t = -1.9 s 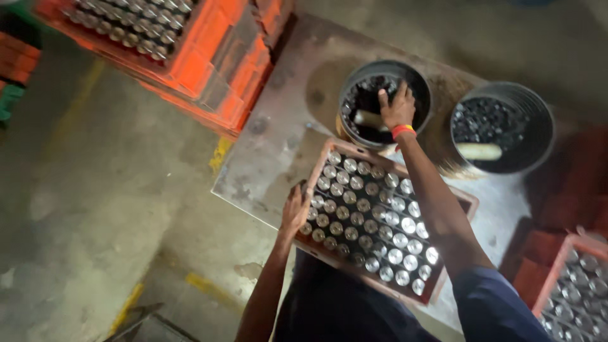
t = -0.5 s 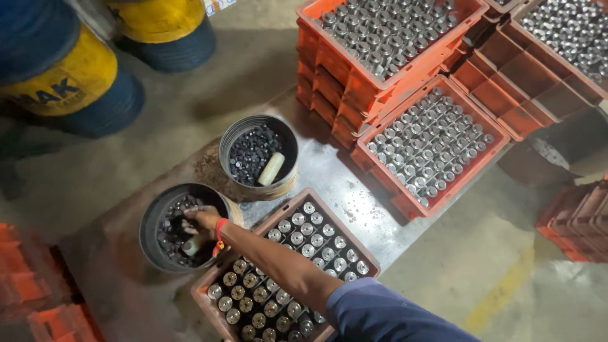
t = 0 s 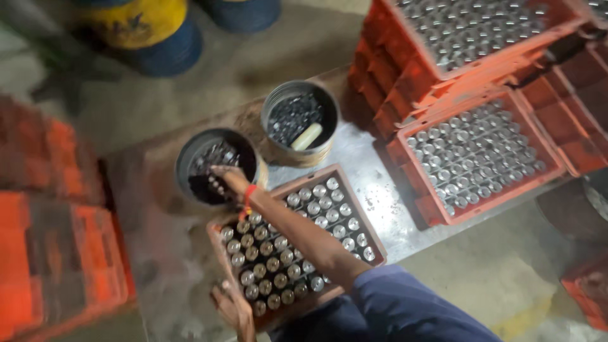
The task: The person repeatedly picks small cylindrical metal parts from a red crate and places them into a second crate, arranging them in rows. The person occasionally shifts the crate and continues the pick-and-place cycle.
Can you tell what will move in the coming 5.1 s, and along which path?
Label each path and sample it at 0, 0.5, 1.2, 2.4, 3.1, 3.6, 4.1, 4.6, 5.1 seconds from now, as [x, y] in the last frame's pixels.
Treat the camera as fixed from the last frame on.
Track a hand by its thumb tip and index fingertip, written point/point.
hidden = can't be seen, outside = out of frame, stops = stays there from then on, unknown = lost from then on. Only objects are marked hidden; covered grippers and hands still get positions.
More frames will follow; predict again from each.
handful of small dark metal rings: [218, 181] [289, 274] [295, 292] [278, 333] [297, 301] [282, 325] [274, 337] [307, 300] [300, 306]
left hand: [227, 278]/[217, 279] [279, 271]/[285, 261] [276, 293]/[284, 283] [261, 327]/[264, 319] [284, 292]/[286, 287] [265, 315]/[271, 307] [258, 329]/[261, 323] [289, 290]/[298, 284] [284, 295]/[292, 287]
right hand: [202, 162]/[199, 167] [270, 267]/[271, 264] [279, 279]/[277, 272] [290, 286]/[286, 284] [301, 284]/[298, 277] [291, 280]/[291, 276] [264, 306]/[263, 292] [314, 281]/[310, 273] [315, 281]/[308, 274]

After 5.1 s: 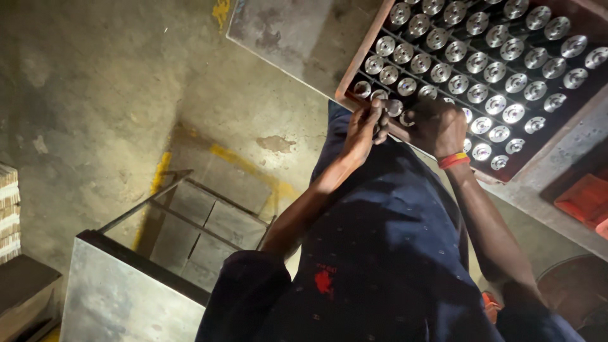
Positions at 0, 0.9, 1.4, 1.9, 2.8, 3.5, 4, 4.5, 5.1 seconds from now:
handful of small dark metal rings: [379, 125] [396, 126] [402, 126] [430, 139] [438, 141] [448, 146] [417, 128] [416, 136] [334, 90]
left hand: [380, 102]/[390, 103] [403, 107]/[411, 111] [408, 106]/[419, 114] [442, 131]/[448, 122] [452, 125]/[457, 122] [457, 138]/[469, 132] [424, 109]/[432, 118] [427, 123]/[440, 119] [304, 73]/[345, 59]
right hand: [411, 123]/[414, 110] [425, 131]/[428, 120] [450, 142]/[458, 135] [446, 135]/[446, 129] [472, 145]/[478, 138] [477, 150]/[485, 138] [495, 169]/[503, 164] [495, 143]/[498, 136] [392, 78]/[387, 72]

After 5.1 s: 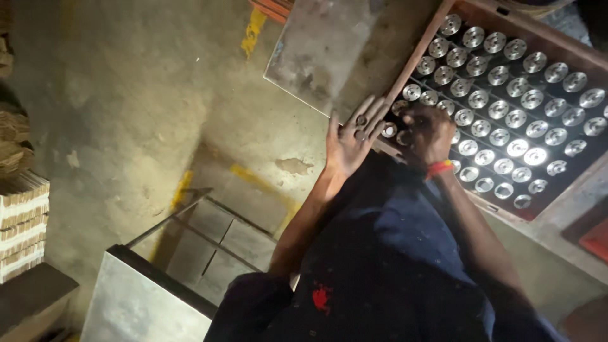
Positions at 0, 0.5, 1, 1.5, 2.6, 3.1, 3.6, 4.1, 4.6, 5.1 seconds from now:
handful of small dark metal rings: [361, 127] [381, 117] [369, 117] [409, 124] hidden hidden hidden hidden hidden hidden
handful of small dark metal rings: hidden hidden hidden hidden hidden hidden [560, 38] [438, 142] [408, 127] [418, 126]
left hand: [333, 112]/[372, 100] [362, 85]/[407, 94] [345, 81]/[398, 81] [386, 91]/[433, 85] [341, 87]/[381, 78] [328, 85]/[365, 76] [376, 85]/[416, 82] [448, 118]/[475, 120] [403, 98]/[434, 91] [410, 96]/[445, 91]
right hand: [415, 117]/[411, 112] [415, 118]/[424, 107] [475, 130]/[452, 122] [426, 125]/[432, 112] unknown

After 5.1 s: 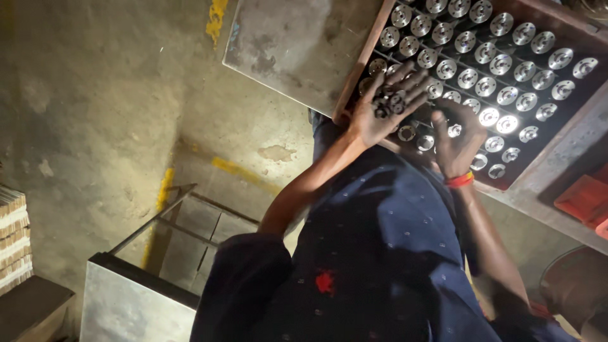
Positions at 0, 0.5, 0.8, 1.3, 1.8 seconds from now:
handful of small dark metal rings: [389, 103] [401, 112] [397, 107] [398, 108] [406, 114]
left hand: [379, 71]/[413, 63] [394, 85]/[422, 83] [390, 78]/[423, 72] [392, 80]/[426, 74] [402, 87]/[437, 86]
right hand: [430, 109]/[441, 103] [444, 119]/[449, 114] [455, 129]/[464, 125] [452, 114]/[458, 112] [440, 127]/[446, 123]

